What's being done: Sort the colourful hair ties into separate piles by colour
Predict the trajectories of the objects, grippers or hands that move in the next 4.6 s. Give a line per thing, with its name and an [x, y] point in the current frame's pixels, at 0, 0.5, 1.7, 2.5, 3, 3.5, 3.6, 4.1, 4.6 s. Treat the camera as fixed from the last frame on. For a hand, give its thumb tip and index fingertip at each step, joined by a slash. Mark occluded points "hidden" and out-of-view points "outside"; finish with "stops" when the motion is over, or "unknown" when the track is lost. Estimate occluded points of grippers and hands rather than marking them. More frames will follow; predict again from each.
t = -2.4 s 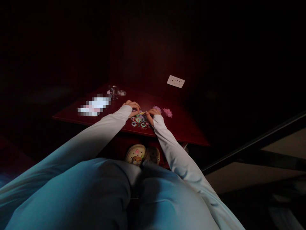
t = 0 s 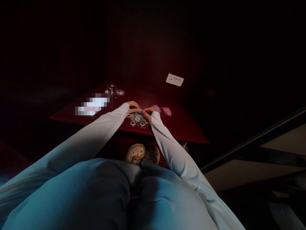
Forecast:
purple hair tie: [142, 111] [147, 110] [170, 114] [159, 110] hidden hidden hidden hidden hidden
right hand: [140, 109]/[141, 112] [145, 106]/[146, 109] [170, 112]/[169, 113] [160, 110]/[161, 111] [163, 108]/[162, 111] [150, 111]/[149, 115] [150, 111]/[149, 114] [146, 112]/[143, 110] [143, 110]/[138, 112]

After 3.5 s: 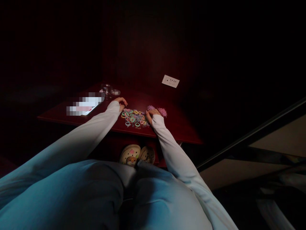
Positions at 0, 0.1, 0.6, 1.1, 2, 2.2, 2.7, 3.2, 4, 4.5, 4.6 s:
right hand: [146, 112]/[145, 115] [146, 111]/[144, 115] [141, 112]/[138, 111] [138, 111]/[134, 112] [140, 110]/[139, 112] [139, 111]/[136, 112] [139, 111]/[136, 112] [138, 112]/[135, 113] [138, 112]/[134, 109] stops

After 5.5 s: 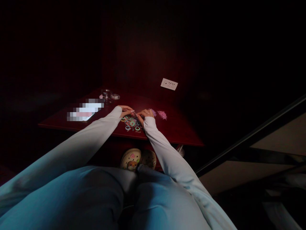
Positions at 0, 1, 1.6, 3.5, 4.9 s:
pink hair tie: [134, 112] [136, 114] [135, 114] [165, 116] hidden
left hand: [135, 112]/[132, 112] [137, 114]/[136, 116] [135, 112]/[135, 113] [128, 106]/[129, 107] [134, 107]/[134, 117]
right hand: [135, 114]/[134, 115] [136, 114]/[138, 116] [135, 114]/[135, 115] [169, 113]/[166, 120] [141, 116]/[137, 118]

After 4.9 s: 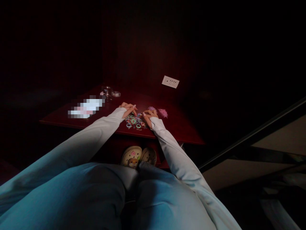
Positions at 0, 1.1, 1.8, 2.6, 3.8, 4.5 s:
left hand: [135, 105]/[136, 115] [135, 107]/[135, 114] [135, 108]/[134, 114] [134, 112]/[133, 115] stops

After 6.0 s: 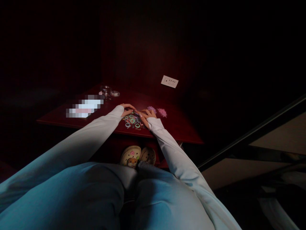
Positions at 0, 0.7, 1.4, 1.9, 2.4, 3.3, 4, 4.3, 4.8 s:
pink hair tie: hidden hidden [134, 113] [137, 114] [136, 113] [136, 112] [138, 113] [138, 113] [164, 113]
purple hair tie: hidden hidden hidden hidden hidden [137, 115] [137, 115] [137, 114] [165, 115]
right hand: [139, 115]/[135, 110] [140, 113]/[137, 110] [134, 114]/[135, 115] [136, 115]/[136, 116] [135, 113]/[136, 115] [137, 113]/[137, 115] [139, 113]/[138, 114] [140, 112]/[138, 114] [165, 111]/[164, 114]

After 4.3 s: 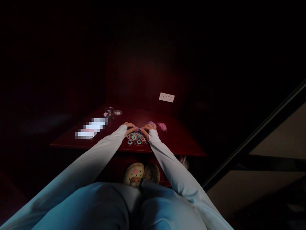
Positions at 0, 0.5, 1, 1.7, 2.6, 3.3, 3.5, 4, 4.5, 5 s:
pink hair tie: [139, 129] [164, 127] hidden hidden hidden hidden hidden hidden hidden hidden
purple hair tie: [138, 130] [165, 129] [155, 126] hidden hidden hidden hidden hidden hidden hidden
purple hair tie: hidden hidden hidden hidden hidden [138, 130] [139, 128] [138, 128] [140, 127] [149, 124]
left hand: [137, 128]/[136, 130] [133, 126]/[134, 128] [134, 128]/[134, 128] [130, 127]/[134, 126] [135, 129]/[136, 123] [135, 129]/[137, 126] [135, 128]/[138, 126] [137, 127]/[136, 130] [136, 125]/[135, 129] [134, 125]/[135, 126]
right hand: [140, 128]/[139, 130] [165, 125]/[164, 128] [156, 127]/[156, 127] [144, 125]/[143, 126] [138, 130]/[136, 127] [138, 129]/[139, 131] [139, 125]/[139, 128] [136, 128]/[136, 130] [139, 126]/[137, 128] [150, 123]/[149, 124]

